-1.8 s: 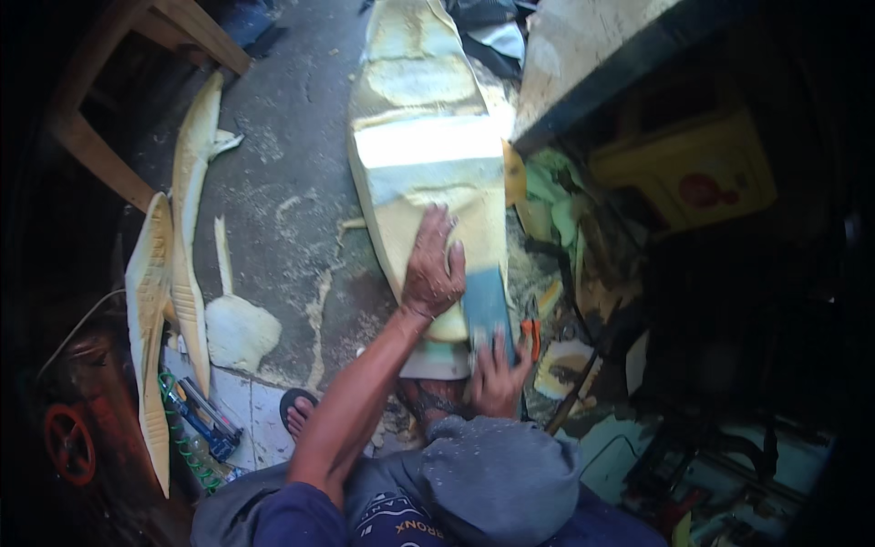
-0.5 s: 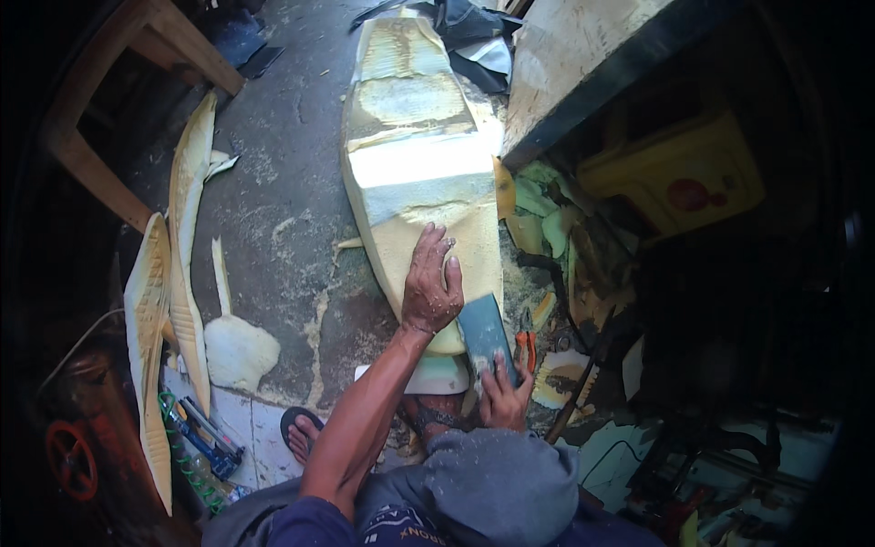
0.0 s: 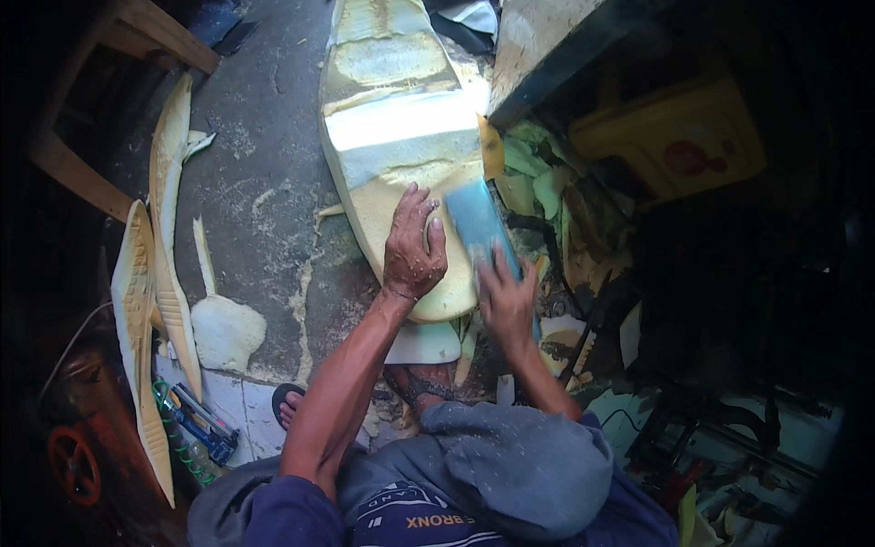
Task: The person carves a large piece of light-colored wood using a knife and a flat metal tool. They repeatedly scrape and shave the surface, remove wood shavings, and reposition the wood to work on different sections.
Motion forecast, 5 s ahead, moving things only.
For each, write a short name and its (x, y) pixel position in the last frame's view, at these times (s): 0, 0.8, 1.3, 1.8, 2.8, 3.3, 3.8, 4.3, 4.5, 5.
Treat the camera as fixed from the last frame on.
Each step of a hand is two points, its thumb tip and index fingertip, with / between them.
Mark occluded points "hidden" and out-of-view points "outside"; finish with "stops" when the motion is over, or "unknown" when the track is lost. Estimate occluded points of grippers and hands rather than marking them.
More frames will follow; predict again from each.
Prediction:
large pale carved seat-shaped block: (403, 144) (404, 138) (407, 143) (405, 142) (400, 147) (300, 215) (304, 218) stops
flat blue metal scraping tool: (492, 256) (490, 318) (502, 206) (497, 215) (489, 288) (480, 212) (496, 265) (463, 185) (494, 273) (476, 188)
left hand: (437, 225)/(435, 206) (431, 224)/(433, 208) (436, 228)/(438, 211) (438, 236)/(438, 217) (362, 181)/(351, 199) (331, 265)/(339, 286) (409, 201)/(393, 161) (398, 212)/(384, 172) stops
right hand: (482, 314)/(480, 293) (485, 332)/(479, 312) (498, 249)/(498, 229) (501, 248)/(499, 227) (495, 285)/(500, 268) (486, 226)/(480, 211) (499, 256)/(495, 240) (487, 247)/(485, 228) (489, 273)/(486, 255) (486, 244)/(484, 221)

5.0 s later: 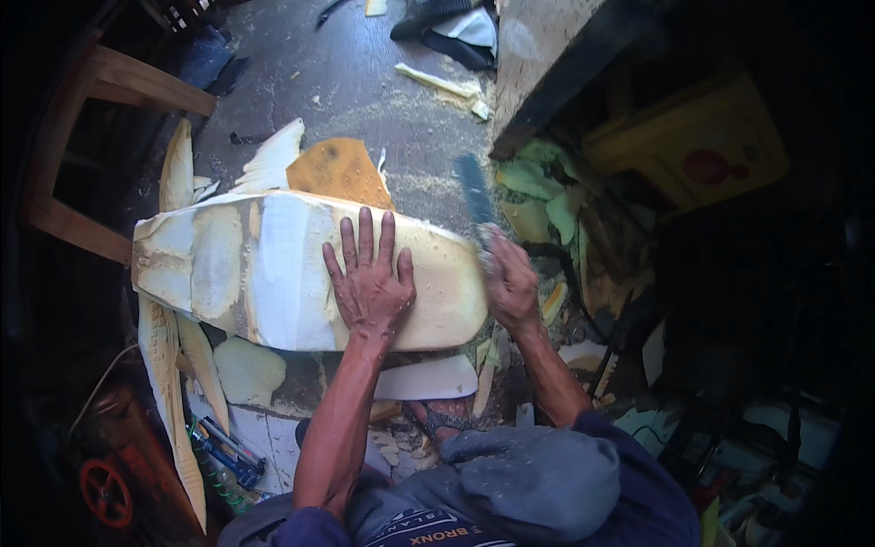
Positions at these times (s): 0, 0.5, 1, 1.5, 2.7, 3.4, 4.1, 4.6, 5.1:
large pale carved seat-shaped block: (309, 272) (308, 272) (310, 271) (309, 272) hidden hidden (316, 275) (318, 266) (320, 256)
flat blue metal scraping tool: (484, 222) (503, 329) (490, 235) (500, 333) (468, 241) (472, 241) (500, 320) (526, 249) (503, 308)
right hand: (498, 280)/(494, 256) (502, 331)/(497, 312) (501, 290)/(497, 266) (505, 322)/(503, 302) (507, 284)/(499, 263) (506, 289)/(496, 269) (501, 332)/(500, 309) (513, 310)/(518, 286) (494, 327)/(499, 302)

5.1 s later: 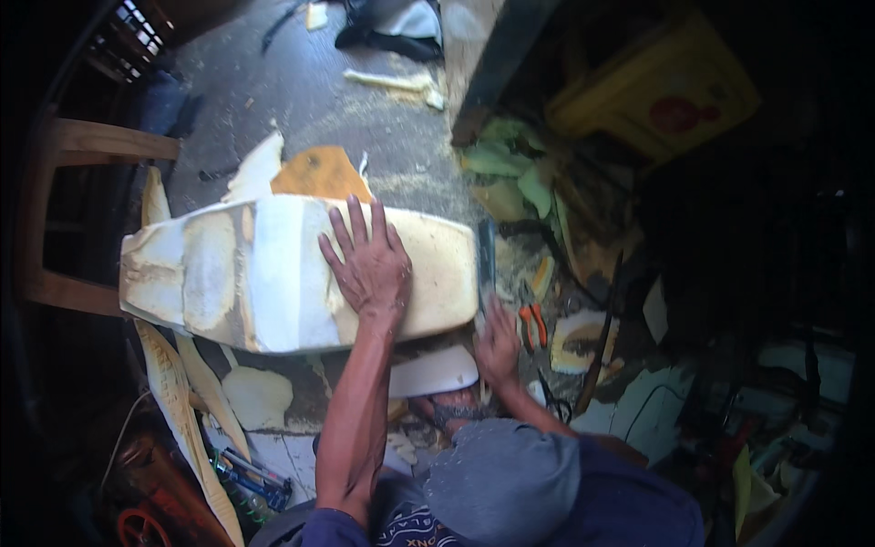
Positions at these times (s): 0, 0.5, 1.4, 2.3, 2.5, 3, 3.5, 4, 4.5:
large pale carved seat-shaped block: (301, 273) (307, 279) (357, 302) (352, 306) (348, 302) (357, 298) (356, 300) (353, 296) (361, 289)
flat blue metal scraping tool: (489, 291) (492, 328) (506, 240) (503, 223) (503, 246) (484, 292) (510, 221) (499, 253) (505, 194)
left hand: (388, 227)/(371, 199) (354, 214)/(324, 193) (343, 239)/(316, 232) (342, 239)/(317, 232) (343, 236)/(317, 229) (344, 230)/(320, 224) (348, 231)/(325, 225) (342, 229)/(318, 223) (331, 230)/(309, 226)
right hand: (483, 311)/(484, 286) (485, 340)/(487, 324) (511, 256)/(506, 232) (491, 271)/(502, 247) (485, 277)/(494, 256) (491, 269)/(498, 250) (499, 252)/(502, 242) (508, 243)/(508, 227) (503, 213)/(498, 198)

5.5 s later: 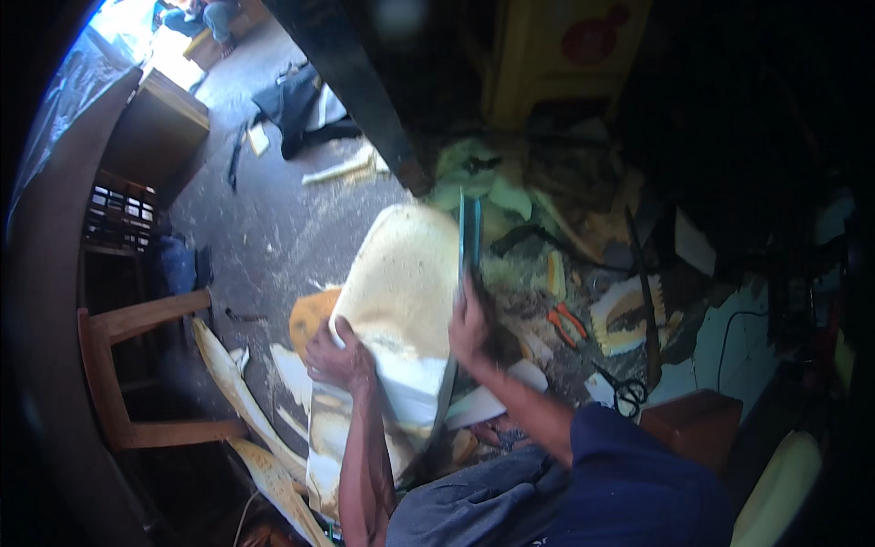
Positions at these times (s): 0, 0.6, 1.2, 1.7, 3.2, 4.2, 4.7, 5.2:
large pale carved seat-shaped block: (387, 356) (385, 356) (384, 361) (388, 363) (396, 362) (390, 435) stops
flat blue metal scraping tool: (469, 273) (468, 276) (449, 299) (458, 277) (559, 316) (455, 321) (483, 344) (488, 313)
orange foam offcut: (313, 317) (313, 317) (313, 317) (313, 317) (322, 310) (189, 280) stops
left hand: (341, 322)/(326, 324) (342, 319)/(326, 321) (342, 324)/(331, 320) (344, 326)/(334, 319) (294, 328)/(286, 326) (429, 403)/(404, 386) (423, 401)/(403, 389) (422, 399)/(405, 391)
right hand: (465, 306)/(468, 281) (467, 323)/(472, 296) (451, 309)/(445, 290) (463, 291)/(458, 267) (563, 321)/(566, 302) (505, 345)/(490, 323) (514, 363)/(496, 348) (519, 347)/(502, 333)

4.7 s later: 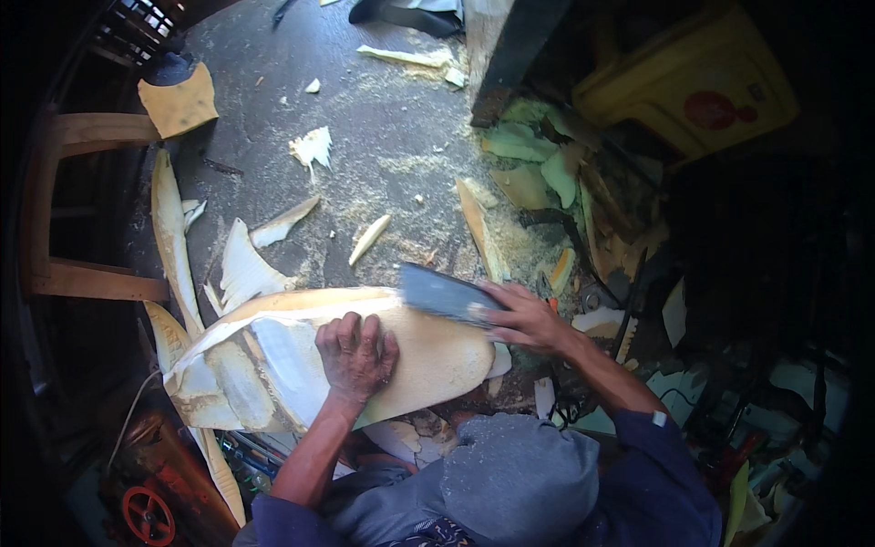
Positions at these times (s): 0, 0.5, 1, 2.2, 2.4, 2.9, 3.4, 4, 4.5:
large pale carved seat-shaped block: (328, 360) (328, 360) (329, 360) (330, 364) (329, 345) (299, 291) (302, 294) (307, 298) (311, 320)
flat blue metal scraping tool: (472, 304) (489, 274) (486, 302) (579, 309) (564, 306) (541, 286) (415, 151) (465, 196) (496, 261)
left hand: (385, 337)/(372, 317) (385, 334)/(374, 319) (384, 335)/(374, 321) (534, 373)/(509, 354) (473, 293)/(443, 285) (443, 257)/(440, 215) (369, 246)/(346, 202) (379, 248)/(361, 203) (397, 295)/(385, 248)
right hand: (495, 336)/(482, 313) (504, 322)/(492, 301) (504, 324)/(489, 308) (578, 339)/(579, 320) (569, 331)/(572, 312) (527, 308)/(556, 281) (436, 189)/(432, 167) (470, 224)/(469, 212) (494, 257)/(495, 249)

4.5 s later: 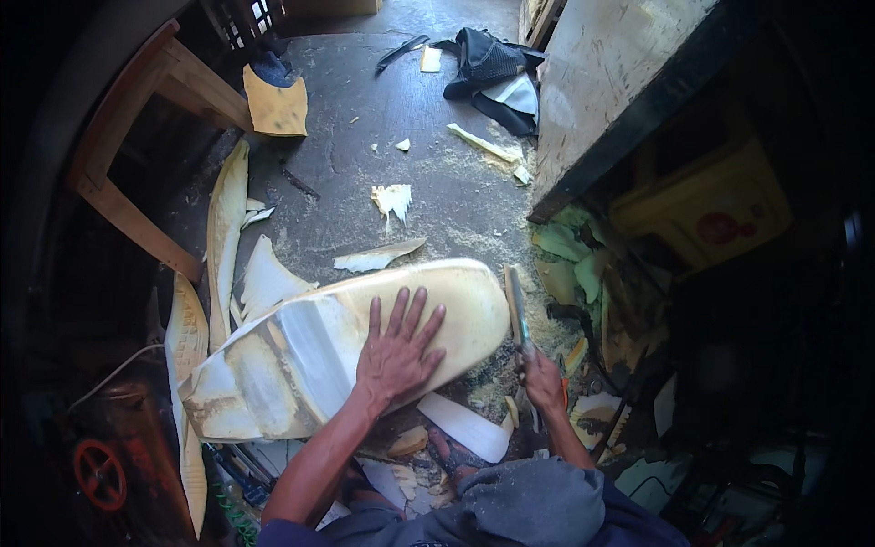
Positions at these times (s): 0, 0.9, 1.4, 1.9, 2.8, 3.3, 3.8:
large pale carved seat-shaped block: (346, 351) (353, 358) (349, 358) (352, 356) (360, 349) (404, 353) (407, 351)
flat blue metal scraping tool: (524, 338) (480, 263) (513, 278) (458, 259) (499, 288) (540, 254) (498, 274)
left hand: (442, 347)/(441, 304) (443, 361)/(445, 320) (443, 361)/(444, 321) (441, 362)/(445, 322) (327, 296)/(315, 294) (365, 307)/(353, 304) (367, 308)/(354, 302)
right hand: (524, 334)/(523, 328) (518, 295)/(510, 289) (512, 285)/(500, 279) (503, 270)/(490, 266) (480, 298)/(494, 285) (509, 263)/(513, 252) (481, 278)/(486, 259)

